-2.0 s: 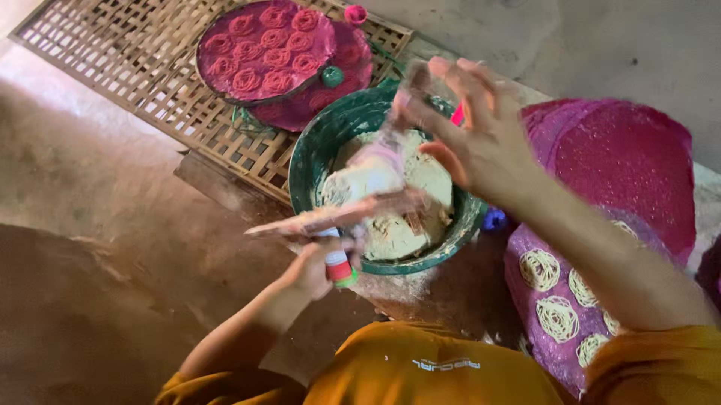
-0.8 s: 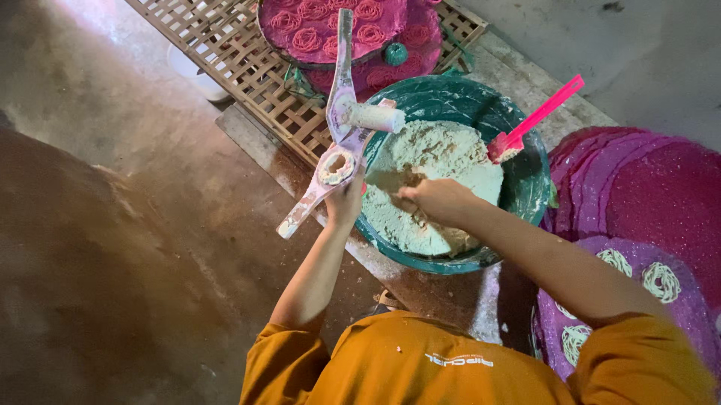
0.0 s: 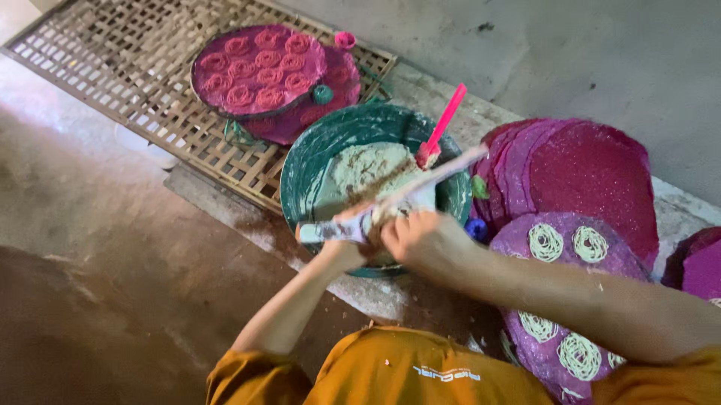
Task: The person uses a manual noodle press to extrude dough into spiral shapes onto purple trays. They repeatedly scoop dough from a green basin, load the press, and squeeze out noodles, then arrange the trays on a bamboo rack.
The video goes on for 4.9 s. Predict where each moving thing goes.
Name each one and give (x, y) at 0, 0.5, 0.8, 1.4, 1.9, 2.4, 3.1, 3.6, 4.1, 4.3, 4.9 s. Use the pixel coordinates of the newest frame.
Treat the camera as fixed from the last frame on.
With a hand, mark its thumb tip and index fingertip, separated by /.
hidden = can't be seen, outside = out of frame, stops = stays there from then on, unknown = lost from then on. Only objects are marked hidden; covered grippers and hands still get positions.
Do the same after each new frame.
manual noodle press: (366, 222) (361, 186) (369, 183) (388, 218) (381, 213) (339, 193) (551, 301) outside outside outside outside
dough-covered knife: (398, 229) (389, 213) (407, 195) hidden hidden (387, 208) (405, 229) stops
round tray with purple mesh and white noodle spirals: (569, 298) (569, 298) (569, 298) (569, 298) (569, 298) (569, 298) (569, 298) (569, 298) (569, 298) (585, 316) (577, 318)
left hand: (391, 241)/(392, 202) (365, 192)/(343, 150) (380, 194)/(352, 146) (405, 241)/(395, 189) (396, 231)/(389, 186) (356, 204)/(324, 167) (512, 335)/(513, 301) outside (616, 349)/(572, 289) (560, 367)/(528, 320) (585, 252)/(585, 235)
right hand: (403, 237)/(398, 223) (413, 234)/(399, 210) (433, 218)/(427, 201) (422, 237)/(426, 225) (421, 236)/(420, 229) (405, 228)/(393, 205) (666, 283)/(650, 188) outside outside/(712, 404) outside outside

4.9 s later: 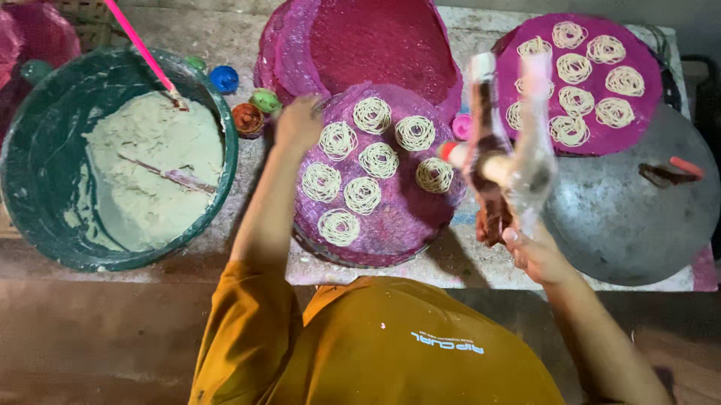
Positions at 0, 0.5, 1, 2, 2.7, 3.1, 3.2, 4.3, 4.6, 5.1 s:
manual noodle press: (504, 169) (434, 179) (421, 164) (437, 158) (403, 225) (393, 232) (383, 228) (449, 196) (510, 206) (493, 230)
left hand: (326, 109)/(326, 91) (363, 113)/(378, 116) (344, 110)/(359, 118) (391, 169)/(391, 154) (304, 164)/(329, 179) (294, 174)/(319, 188) (285, 169)/(312, 185) (367, 227)/(359, 190) (291, 166)/(280, 147) (270, 193)/(276, 181)
right hand: (508, 227)/(489, 199) (488, 194)/(467, 230) (464, 187)/(472, 219) (468, 186)/(462, 197) (448, 223)/(453, 246) (435, 229)/(448, 246) (428, 226)/(439, 237) (488, 225)/(458, 223) (522, 250)/(492, 241) (484, 259)/(516, 256)

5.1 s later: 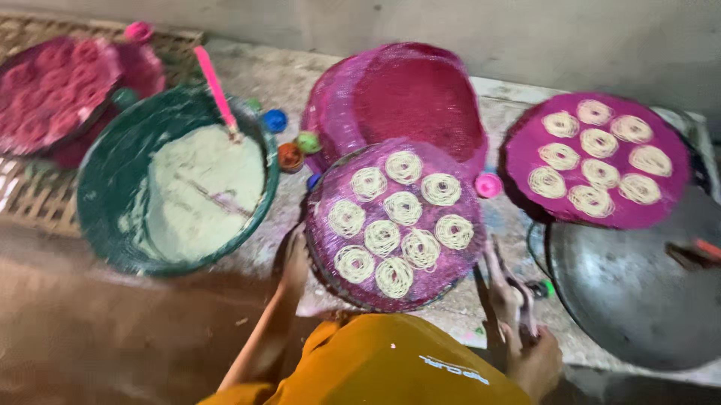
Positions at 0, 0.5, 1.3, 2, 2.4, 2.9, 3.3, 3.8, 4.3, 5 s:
manual noodle press: (513, 298) (543, 327) stops
round tray with purple mesh and white noodle spirals: (394, 225) (389, 228) (448, 131) (529, 180) (600, 284) (509, 218) (437, 202) (474, 200) (591, 253) (699, 345)
large metal lid with red handle: (644, 276) (644, 276) (644, 276) (644, 276) (644, 276) (644, 276) (654, 290) (695, 357) outside outside
left hand: (299, 231)/(306, 221) (310, 251)/(311, 234) (340, 221)/(344, 208) (335, 248)/(341, 239) (459, 269)/(476, 262) (445, 282)/(443, 237) (389, 272)/(377, 231) (420, 257)/(416, 220) (529, 270)/(530, 241) (665, 340)/(666, 316)
right hand: (501, 327)/(536, 329) (458, 291)/(455, 272) (488, 197)/(498, 173) (542, 279)/(569, 254) outside/(655, 396) outside/(708, 312) outside outside outside outside

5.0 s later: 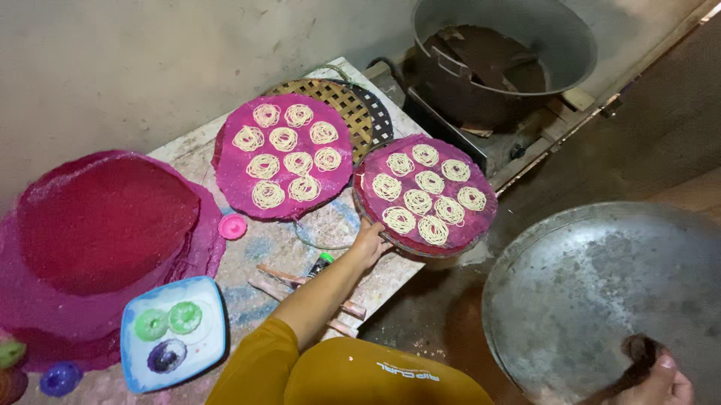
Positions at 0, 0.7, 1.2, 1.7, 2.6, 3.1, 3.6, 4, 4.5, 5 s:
large metal lid with red handle: (614, 321) (621, 228) (634, 120) outside (544, 10) (489, 33) hidden hidden hidden hidden
left hand: (389, 219)/(383, 201) (300, 255)/(305, 242) outside/(193, 385) (325, 307)/(308, 294) (371, 313)/(349, 292) (360, 301)/(343, 283) outside outside outside outside
right hand: (658, 361)/(655, 359) (695, 300)/(696, 311) unknown

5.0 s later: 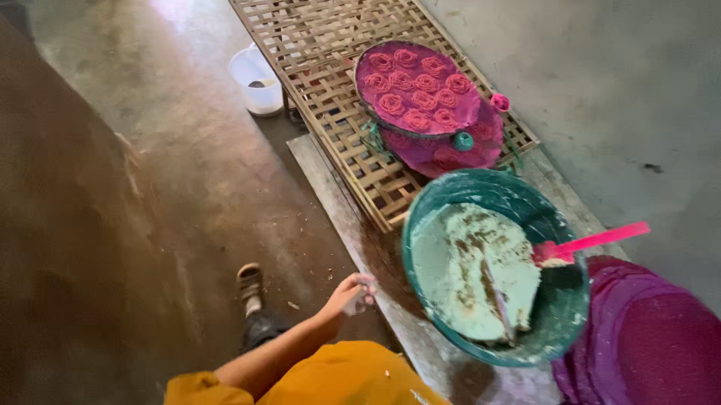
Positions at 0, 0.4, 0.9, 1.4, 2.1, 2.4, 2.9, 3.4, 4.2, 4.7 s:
pink mesh sheet with pink noodle spirals: (417, 88) (417, 88) (414, 95) (425, 104) outside outside outside outside outside outside
round woven bamboo tray: hidden hidden (392, 82) (392, 82) (392, 82) (392, 82) (389, 107) (436, 168) (471, 247) (471, 247)
small purple plastic cup: hidden hidden hidden hidden hidden hidden hidden (376, 87) (381, 86) (432, 126)
small teal plastic cup: (462, 141) (462, 141) (462, 141) (462, 141) (462, 141) (462, 141) (462, 141) (462, 141) (462, 141) (448, 154)
left hand: (371, 282)/(376, 275) (214, 161)/(226, 153) (187, 76)/(198, 75) (215, 28)/(224, 32) outside outside outside outside outside (382, 60)/(390, 63)
right hand: (587, 369)/(601, 374) (332, 125)/(337, 122) (347, 56)/(357, 50) (394, 62)/(395, 67) outside outside (344, 89)/(340, 88) (371, 143)/(373, 137) (381, 78)/(401, 69) (451, 111)/(473, 117)

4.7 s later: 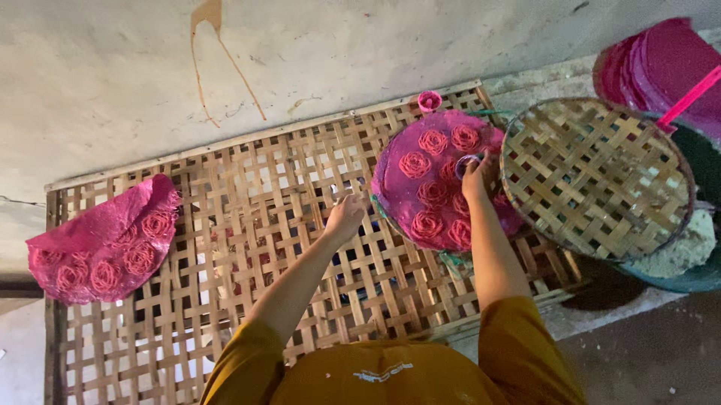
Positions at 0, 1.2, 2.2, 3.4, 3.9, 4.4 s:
pink mesh sheet with pink noodle spirals: (445, 180) (260, 232) (157, 279) (147, 259) stops
small purple plastic cup: (467, 168) (428, 244) (275, 287) (395, 393) (505, 400) (541, 322)
small teal plastic cup: (487, 160) (444, 231) (291, 272) (386, 372) (492, 395) (530, 317)
left hand: (371, 199)/(364, 187) (178, 248)/(166, 257) (16, 224)/(15, 230) (398, 351)/(416, 368) (528, 373)/(539, 394) (460, 106)/(441, 84)
right hand: (470, 143)/(491, 124) (434, 239)/(443, 225) (273, 280)/(279, 266) (404, 390)/(402, 379) (520, 399)/(516, 383) (556, 311)/(538, 299)

